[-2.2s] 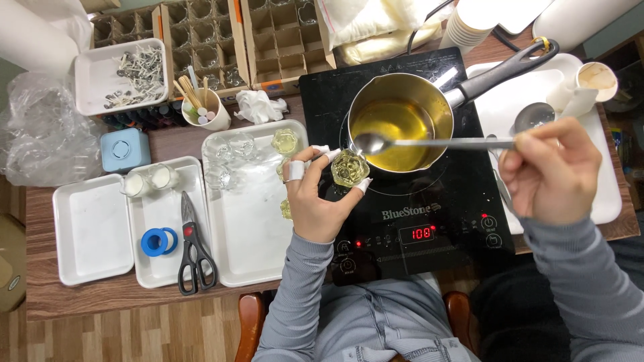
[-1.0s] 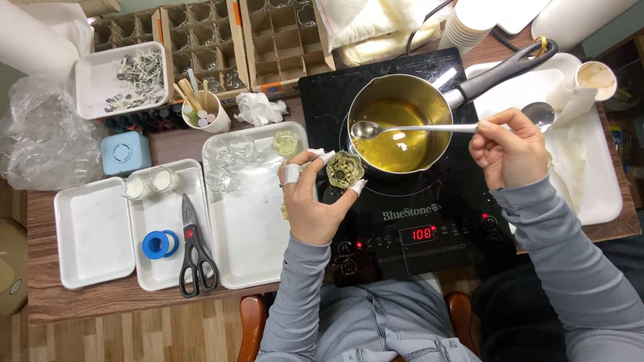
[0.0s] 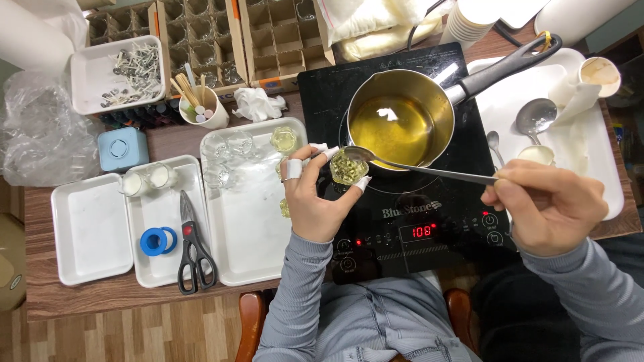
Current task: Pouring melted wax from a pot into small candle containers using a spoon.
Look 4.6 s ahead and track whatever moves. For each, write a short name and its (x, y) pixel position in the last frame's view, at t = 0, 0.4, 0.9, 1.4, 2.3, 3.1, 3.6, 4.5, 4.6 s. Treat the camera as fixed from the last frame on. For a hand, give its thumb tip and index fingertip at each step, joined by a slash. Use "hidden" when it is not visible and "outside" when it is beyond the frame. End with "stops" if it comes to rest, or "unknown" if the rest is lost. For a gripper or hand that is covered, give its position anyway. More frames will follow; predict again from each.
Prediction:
long-handled metal spoon: (433, 172) (453, 118) (429, 126) (431, 127) (428, 173) (440, 118) (429, 129) (430, 156) (433, 168)
right hand: (508, 172)/(510, 168) (524, 116)/(525, 125) (476, 118)/(477, 121) (490, 122)/(493, 124) (509, 168)/(509, 167) (485, 115)/(486, 118) (482, 121)/(484, 123) (506, 150)/(506, 157) (511, 164)/(513, 169)

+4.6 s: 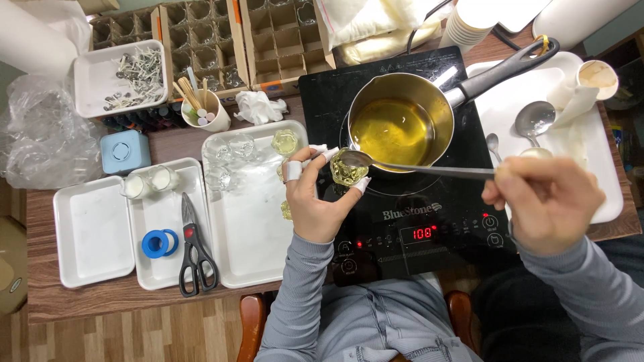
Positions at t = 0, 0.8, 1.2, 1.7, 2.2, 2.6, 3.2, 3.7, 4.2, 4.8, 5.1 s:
long-handled metal spoon: (431, 170) (438, 120) (425, 133) (436, 123) (433, 143) (431, 169) (448, 116) (421, 139) (431, 127) (433, 140) (427, 159)
right hand: (507, 166)/(509, 170) (490, 116)/(492, 119) (471, 123)/(474, 125) (499, 119)/(502, 122) (510, 128)/(512, 136) (510, 164)/(511, 168) (510, 112)/(511, 119) (467, 127)/(468, 130) (492, 124)/(494, 126) (511, 125)/(512, 134) (498, 150)/(498, 158)

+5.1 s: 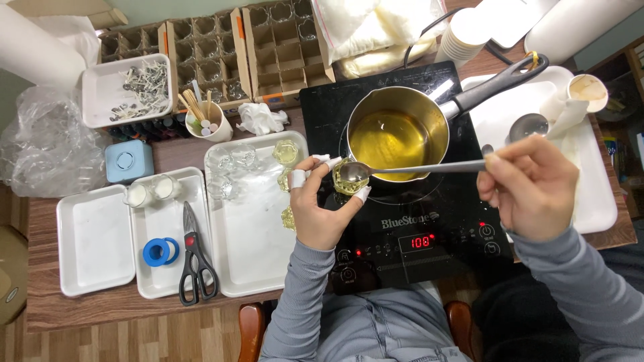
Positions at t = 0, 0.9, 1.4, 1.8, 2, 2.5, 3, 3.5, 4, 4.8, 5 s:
long-handled metal spoon: (427, 168) (434, 133) (417, 150) (429, 136) (438, 134) (424, 170) (445, 151) (460, 123) (448, 125) (466, 116) (467, 111)
small faceted glass candle container: (349, 177) (349, 177) (346, 178) (346, 178) (347, 178) (348, 177) (349, 177) (334, 192) (314, 207) (273, 224) (268, 233)
left hand: (364, 192)/(337, 164) (363, 193)/(336, 165) (359, 193)/(332, 166) (360, 193)/(332, 165) (361, 193)/(334, 165) (361, 193)/(333, 164) (362, 194)/(335, 165) (347, 210)/(320, 180) (329, 222)/(304, 195) (289, 236)/(260, 214) (284, 244)/(257, 223)
right hand: (495, 160)/(495, 167) (487, 126)/(490, 129) (463, 140)/(464, 143) (488, 133)/(491, 136) (503, 130)/(506, 138) (495, 162)/(495, 167) (528, 143)/(528, 156) (530, 127)/(531, 137) (511, 121)/(514, 132) (531, 120)/(535, 131) (535, 120)/(539, 125)

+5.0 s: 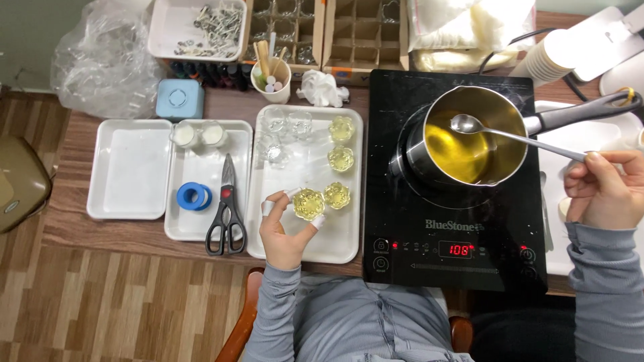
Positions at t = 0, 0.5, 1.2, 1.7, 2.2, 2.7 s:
long-handled metal spoon: (524, 140) (530, 134) (537, 135) (537, 136) (539, 157) (527, 167)
small faceted glass candle container: (308, 204) (321, 222) (335, 233) (337, 235) stops
left hand: (321, 219)/(299, 192) (330, 240)/(310, 211) (339, 251)/(324, 222) (338, 253)/(327, 221) (334, 253)/(326, 223) (340, 253)/(325, 218)
right hand: (592, 164)/(595, 169) (597, 159)/(593, 166) (607, 165)/(603, 173) (607, 162)/(602, 172) (598, 204)/(586, 205) (580, 202)/(589, 201)

